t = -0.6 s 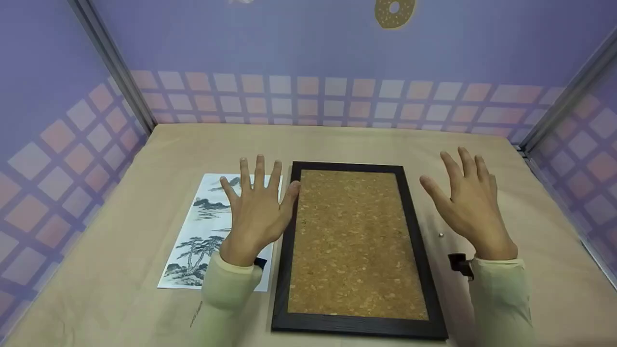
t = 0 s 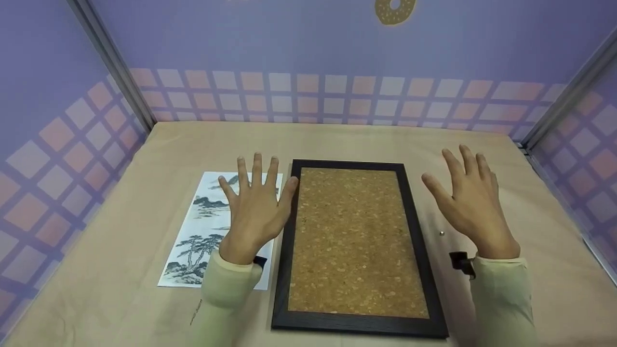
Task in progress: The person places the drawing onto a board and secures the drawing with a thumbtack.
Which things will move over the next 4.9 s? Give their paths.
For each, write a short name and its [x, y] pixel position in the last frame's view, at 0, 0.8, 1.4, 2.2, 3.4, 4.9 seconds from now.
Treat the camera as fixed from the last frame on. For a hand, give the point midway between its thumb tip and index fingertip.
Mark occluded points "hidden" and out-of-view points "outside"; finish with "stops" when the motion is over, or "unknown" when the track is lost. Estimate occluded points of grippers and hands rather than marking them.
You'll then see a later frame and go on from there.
landscape ink drawing on paper: [223, 226] [223, 226] [223, 226] [223, 226] [237, 226] [247, 155]
small metal thumbtack: [442, 232] [442, 232] [442, 232] [442, 232] hidden [455, 176]
left hand: [282, 164] [211, 153] [189, 180] [194, 217] [192, 215] [200, 161]
right hand: [432, 159] [447, 159] [450, 171] [443, 214] [435, 228] [449, 168]

